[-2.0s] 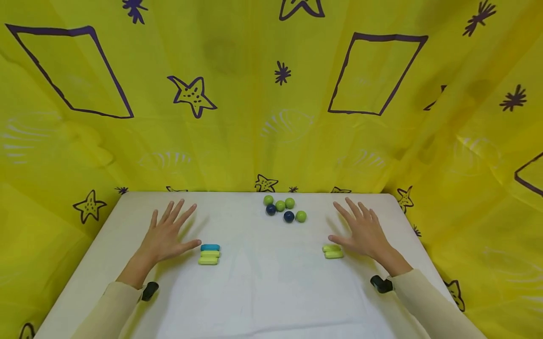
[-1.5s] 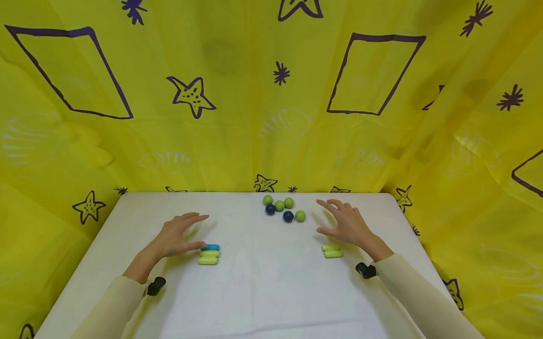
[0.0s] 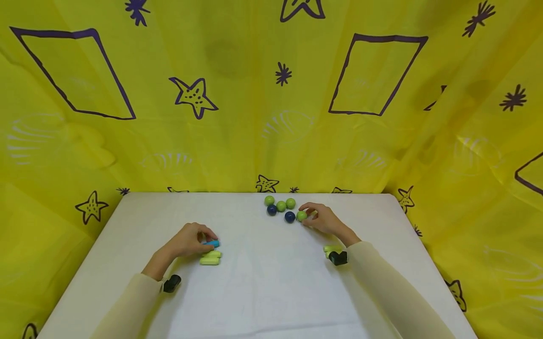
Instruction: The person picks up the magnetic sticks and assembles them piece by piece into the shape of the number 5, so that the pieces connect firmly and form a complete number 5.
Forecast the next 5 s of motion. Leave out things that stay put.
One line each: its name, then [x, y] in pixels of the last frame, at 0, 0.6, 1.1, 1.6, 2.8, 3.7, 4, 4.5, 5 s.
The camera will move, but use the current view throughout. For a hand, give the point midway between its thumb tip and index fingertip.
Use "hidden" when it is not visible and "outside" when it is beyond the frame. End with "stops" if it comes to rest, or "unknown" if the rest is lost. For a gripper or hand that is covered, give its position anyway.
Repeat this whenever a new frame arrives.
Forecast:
blue magnetic stick: [211, 244] [211, 244] [212, 241] [221, 239] [257, 238] [271, 238] [271, 237] [271, 237] [276, 237]
green magnetic ball: [302, 216] [302, 217] [301, 223] [298, 232] [284, 237] stops
left hand: [218, 245] [219, 245] [219, 243] [230, 241] [265, 240] [279, 239] [279, 239] [279, 239] [280, 233]
right hand: [305, 217] [306, 219] [304, 225] [302, 233] [287, 240] [288, 239] unknown

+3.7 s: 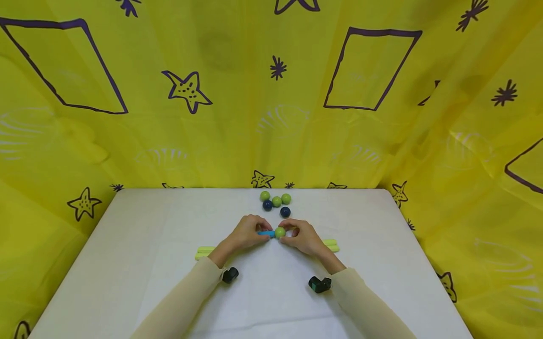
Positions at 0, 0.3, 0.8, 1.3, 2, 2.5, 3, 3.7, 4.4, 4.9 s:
dark blue magnetic ball: [267, 205] [267, 205] [267, 205] [267, 205] [267, 205] [267, 205] [266, 205] [258, 210] [251, 226] [252, 230]
left hand: [275, 235] [275, 234] [274, 234] [276, 229] [272, 207] [274, 206] [272, 206] [262, 211] [255, 229] [257, 233]

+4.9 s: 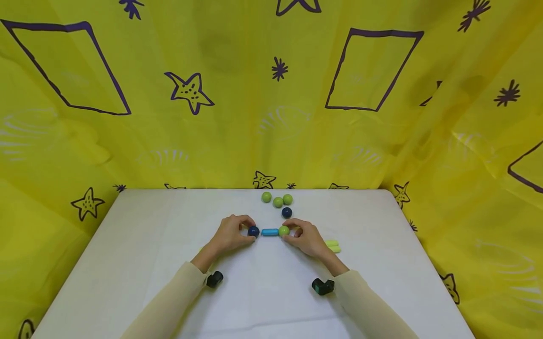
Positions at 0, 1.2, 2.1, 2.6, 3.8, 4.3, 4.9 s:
left hand: [259, 233] [261, 234] [260, 224] [261, 222] [220, 242] [216, 248] [216, 247]

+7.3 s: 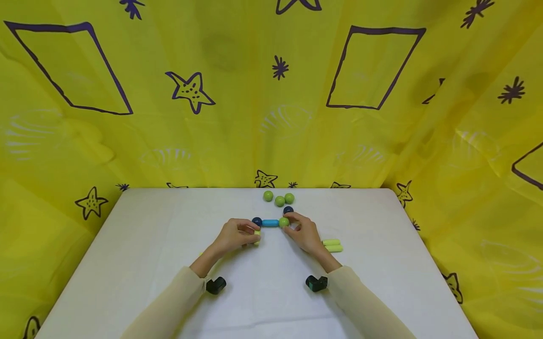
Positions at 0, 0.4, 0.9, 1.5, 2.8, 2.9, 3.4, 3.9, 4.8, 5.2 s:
left hand: [264, 235] [263, 236] [263, 236] [263, 236] [263, 238] [262, 238] [262, 219] [263, 198] [270, 195] [273, 195]

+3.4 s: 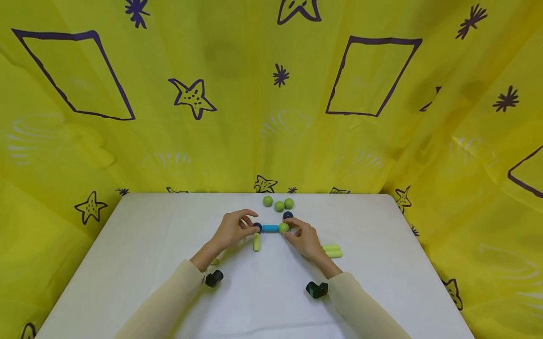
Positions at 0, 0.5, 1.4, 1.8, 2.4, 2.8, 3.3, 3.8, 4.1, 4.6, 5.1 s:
green magnetic ball: [267, 201] [267, 201] [267, 201] [268, 200] [267, 200] [268, 200] [264, 199] [259, 203] [257, 208] [252, 220] [251, 241]
left hand: [262, 224] [263, 203] [269, 199] [273, 200] [274, 201] [274, 201] [271, 200] [266, 204] [263, 209] [258, 222] [257, 244]

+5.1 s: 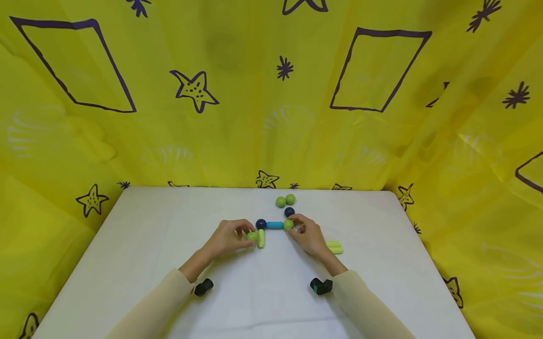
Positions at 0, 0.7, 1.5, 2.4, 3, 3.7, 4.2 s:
green magnetic ball: [252, 236] [255, 250] stops
left hand: [258, 239] [261, 253] [261, 255] stops
right hand: [292, 226] [292, 225] [291, 225] [281, 230] [266, 241] stops

